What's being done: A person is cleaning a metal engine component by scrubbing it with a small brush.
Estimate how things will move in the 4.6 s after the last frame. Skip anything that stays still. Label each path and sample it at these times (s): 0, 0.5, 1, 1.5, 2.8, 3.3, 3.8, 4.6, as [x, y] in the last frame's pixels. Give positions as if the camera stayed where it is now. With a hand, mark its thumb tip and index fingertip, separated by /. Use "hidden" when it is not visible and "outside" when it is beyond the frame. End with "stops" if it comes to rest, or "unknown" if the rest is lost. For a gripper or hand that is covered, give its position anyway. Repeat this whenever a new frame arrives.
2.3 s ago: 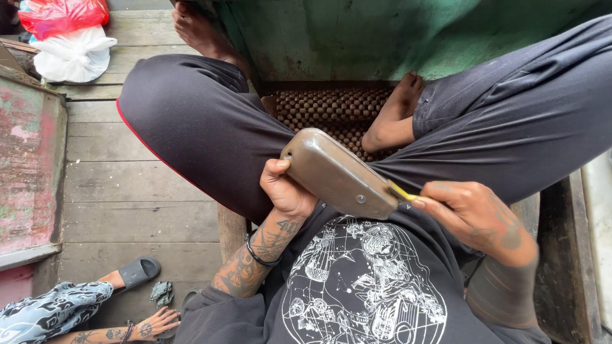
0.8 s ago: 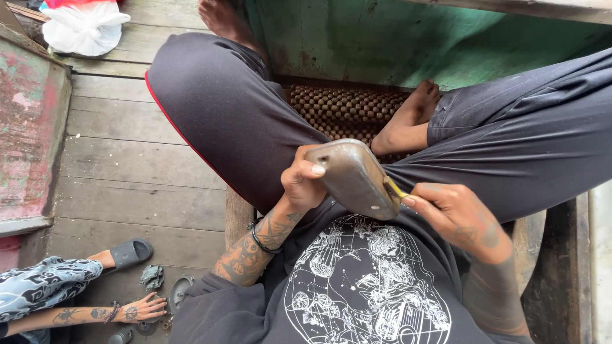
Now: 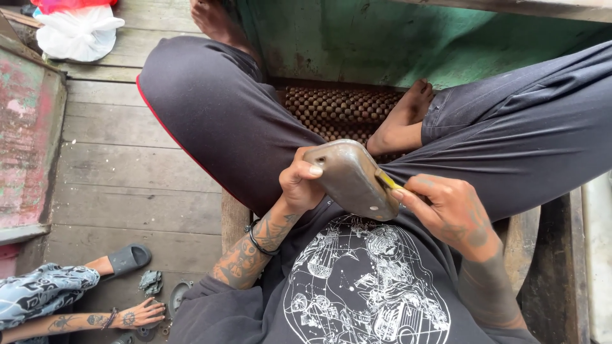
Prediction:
yellow toothbrush: [404, 193] [410, 198] [406, 208] [402, 200] [398, 193] [400, 194] [410, 200] [405, 195]
left hand: [322, 173]/[349, 160] [321, 165]/[353, 152] [319, 172]/[345, 162] [317, 167]/[345, 157] [323, 168]/[345, 159] [317, 164]/[341, 153] [303, 162]/[335, 142] [313, 168]/[346, 152]
right hand: [396, 190]/[414, 204] [401, 197]/[433, 210] [401, 200]/[419, 220] [397, 195]/[410, 212] [389, 189]/[403, 205] [392, 189]/[405, 205] [404, 198]/[429, 213] [395, 191]/[422, 205]

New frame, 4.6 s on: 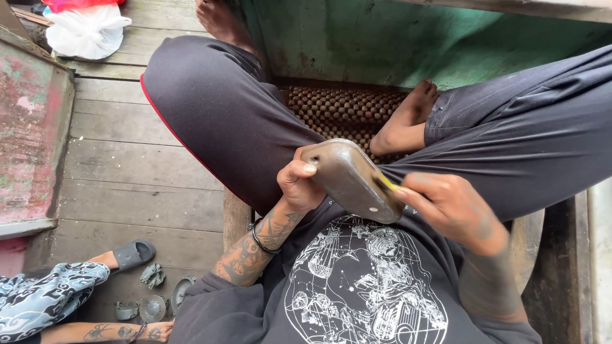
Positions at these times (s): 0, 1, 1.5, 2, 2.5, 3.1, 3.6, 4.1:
brown metal engine cover: [354, 181] [355, 185] [353, 187] [353, 189] [352, 182] [359, 189] [364, 179] [367, 182]
yellow toothbrush: [406, 195] [415, 205] [423, 221] [422, 222] [410, 198] [421, 175] [418, 168] [422, 173]
left hand: [314, 167]/[347, 152] [311, 165]/[335, 152] [309, 154]/[333, 145] [315, 158]/[330, 145] [313, 160]/[329, 149] [349, 195]/[370, 175] [370, 196]/[382, 168] [375, 200]/[386, 171]
right hand: [396, 191]/[423, 206] [402, 200]/[417, 215] [406, 220]/[428, 229] [408, 216]/[420, 231] [396, 195]/[407, 207] [409, 171]/[412, 179] [402, 171]/[412, 177] [395, 181]/[417, 174]

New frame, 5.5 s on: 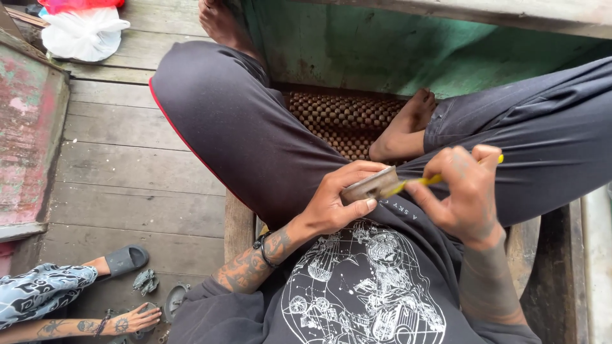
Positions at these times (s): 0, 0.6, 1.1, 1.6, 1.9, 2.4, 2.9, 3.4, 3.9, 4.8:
brown metal engine cover: [370, 185] [359, 178] [363, 178] [367, 178] [368, 178] [368, 179] [370, 180] [367, 179] [365, 177] [362, 174]
yellow toothbrush: [438, 178] [419, 180] [417, 176] [430, 166] [428, 167] [414, 178] [407, 186] [433, 166] [412, 184] [424, 181]
left hand: [376, 202]/[387, 175] [347, 169]/[365, 150] [351, 159]/[368, 146] [350, 156]/[373, 145] [351, 158]/[374, 146] [350, 160]/[373, 148] [353, 164]/[375, 151] [351, 158]/[374, 147] [349, 155]/[370, 147] [342, 149]/[361, 141]
right hand: [407, 180]/[430, 182] [379, 184]/[402, 185] [378, 180]/[399, 181] [391, 167]/[416, 168] [392, 168]/[415, 169] [382, 182]/[403, 179] [374, 190]/[396, 188] [401, 164]/[422, 165] [378, 187]/[400, 187] [391, 184]/[411, 183]

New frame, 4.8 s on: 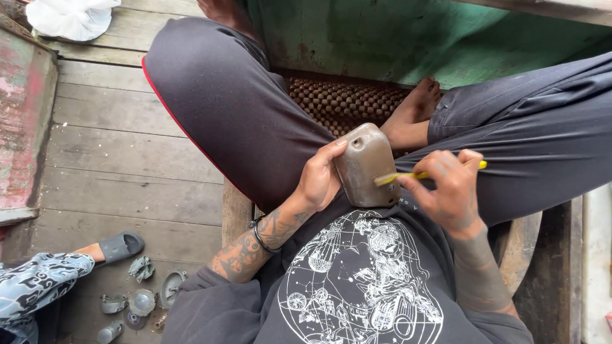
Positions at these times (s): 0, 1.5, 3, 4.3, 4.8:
yellow toothbrush: [430, 173] [428, 186] [421, 184] [425, 184] [427, 184]
right hand: [396, 176]/[417, 175] [394, 195]/[414, 193] [386, 193]/[405, 192] [392, 194]/[412, 192] [393, 194]/[414, 191]

